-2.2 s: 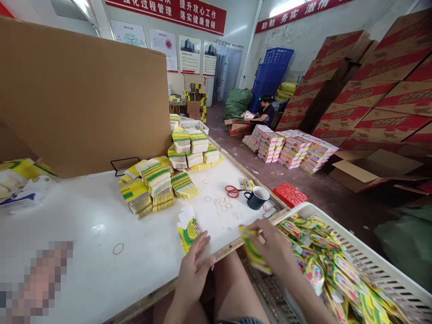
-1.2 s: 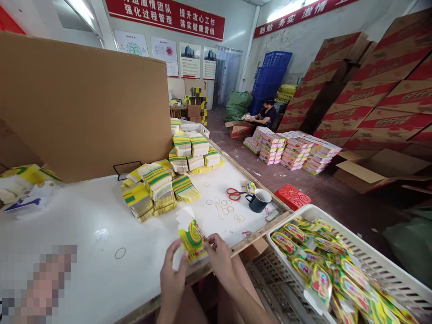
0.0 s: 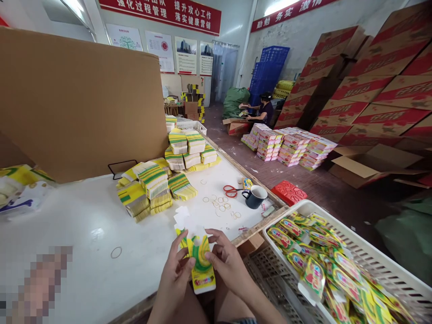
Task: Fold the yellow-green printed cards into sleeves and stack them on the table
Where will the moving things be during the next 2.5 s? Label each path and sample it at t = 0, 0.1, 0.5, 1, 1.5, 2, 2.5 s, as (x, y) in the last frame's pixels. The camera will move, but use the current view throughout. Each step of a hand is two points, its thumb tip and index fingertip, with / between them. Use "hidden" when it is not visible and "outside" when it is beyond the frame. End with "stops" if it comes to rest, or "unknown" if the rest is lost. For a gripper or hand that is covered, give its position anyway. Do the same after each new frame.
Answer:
yellow-green printed card sleeve: (200, 262) (202, 269) (208, 281) (209, 278) (217, 289) (361, 267) hidden
left hand: (194, 255)/(187, 233) (195, 262)/(192, 240) (201, 271)/(201, 244) (206, 269)/(206, 245) (213, 274)/(210, 251) (239, 254)/(232, 240) (238, 246)/(232, 239)
right hand: (207, 253)/(206, 233) (208, 254)/(205, 239) (214, 247)/(207, 239) (214, 263)/(209, 245) (221, 264)/(216, 254) (310, 252)/(304, 242) (362, 286)/(364, 285)

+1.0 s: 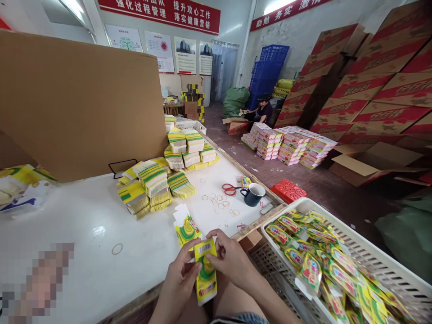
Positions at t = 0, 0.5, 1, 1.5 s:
yellow-green printed card sleeve: (206, 271) (213, 281) (354, 261) hidden
left hand: (203, 262)/(203, 240) (209, 266)/(207, 246) (235, 249)/(229, 236) (235, 241)/(229, 235)
right hand: (211, 257)/(206, 240) (218, 258)/(213, 248) (305, 247)/(300, 238) (356, 280)/(359, 279)

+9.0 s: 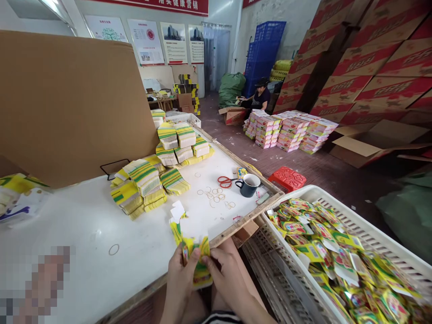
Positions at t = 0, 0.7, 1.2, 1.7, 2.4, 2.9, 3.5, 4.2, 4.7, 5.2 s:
yellow-green printed card sleeve: (198, 261) (205, 277) (207, 279) (206, 271) (270, 241) hidden hidden hidden hidden hidden
yellow-green printed card sleeve: (179, 228) (179, 228) (179, 228) (179, 228) (179, 228) (181, 228) (181, 250) (192, 269) (199, 283) (201, 275)
left hand: (200, 249)/(195, 249) (202, 272)/(197, 256) (204, 272)/(201, 247) (206, 265)/(204, 242) (209, 245)/(207, 230) (189, 251)/(190, 240) (177, 253)/(190, 242) (188, 263)/(181, 235) (196, 275)/(184, 237) (201, 268)/(200, 244)
right hand: (205, 259)/(202, 270) (209, 264)/(203, 246) (214, 250)/(204, 247) (212, 257)/(206, 242) (268, 236)/(263, 230) (192, 235)/(191, 230) (192, 248)/(193, 248) (200, 253)/(198, 230) (204, 249)/(199, 247) (208, 260)/(201, 245)

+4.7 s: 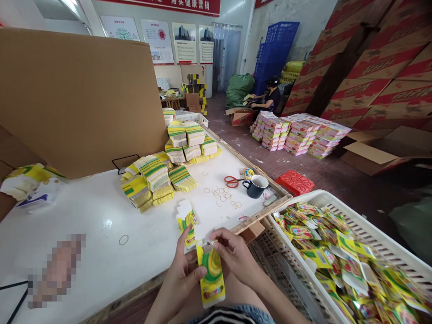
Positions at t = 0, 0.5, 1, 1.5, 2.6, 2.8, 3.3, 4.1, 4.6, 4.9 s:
yellow-green printed card sleeve: (211, 273) (212, 266) (211, 264) hidden hidden hidden hidden hidden hidden hidden
yellow-green printed card sleeve: (187, 224) (187, 224) (187, 224) (187, 224) (187, 245) (187, 245) (191, 243) (206, 270) (206, 262) (205, 264)
left hand: (206, 266)/(194, 230) (210, 260)/(209, 237) (210, 256)/(206, 235) (197, 241)/(194, 230) (181, 255)/(198, 238) (185, 255)/(194, 238) (189, 242)/(176, 227) (201, 262)/(197, 238) (204, 260)/(203, 240) (200, 258)/(198, 239)
right hand: (214, 243)/(209, 240) (217, 254)/(210, 239) (213, 248)/(209, 236) (251, 225)/(251, 221) (198, 239)/(199, 242) (197, 240)/(198, 241) (199, 247)/(201, 241) (215, 239)/(212, 226) (212, 252)/(208, 238) (211, 247)/(206, 239)

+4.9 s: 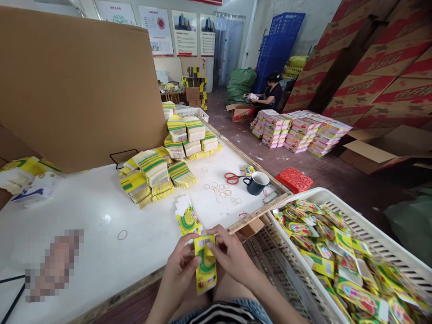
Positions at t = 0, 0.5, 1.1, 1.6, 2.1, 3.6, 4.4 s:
yellow-green printed card sleeve: (188, 220) (188, 220) (184, 219) (183, 224) (184, 237) (192, 249) (197, 274)
left hand: (200, 256)/(198, 236) (200, 239)/(197, 223) (192, 245)/(193, 229) (174, 235)/(176, 225) (178, 235)/(185, 227) (190, 245)/(178, 226) (193, 270)/(190, 234)
right hand: (211, 244)/(206, 236) (275, 216)/(273, 207) (194, 222)/(197, 223) (196, 225)/(198, 225) (193, 240)/(194, 241) (200, 240)/(199, 237) (203, 244)/(203, 258)

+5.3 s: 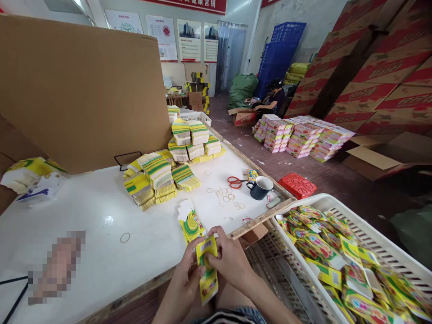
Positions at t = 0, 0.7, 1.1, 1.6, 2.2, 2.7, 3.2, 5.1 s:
yellow-green printed card sleeve: (207, 267) (291, 230) hidden hidden hidden hidden hidden hidden
yellow-green printed card sleeve: (192, 224) (192, 224) (184, 229) (167, 247) (170, 258) (171, 272) (176, 278) hidden
left hand: (205, 264)/(205, 239) (203, 244)/(200, 227) (199, 256)/(200, 237) (181, 243)/(188, 231) (184, 240)/(191, 235) (192, 265)/(190, 240) (194, 266)/(196, 244) (131, 257)/(128, 246)
right hand: (212, 256)/(208, 237) (276, 226)/(275, 218) (201, 236)/(201, 232) (200, 241)/(200, 240) (193, 254)/(198, 259) (203, 251)/(200, 239) (207, 245)/(199, 245) unknown

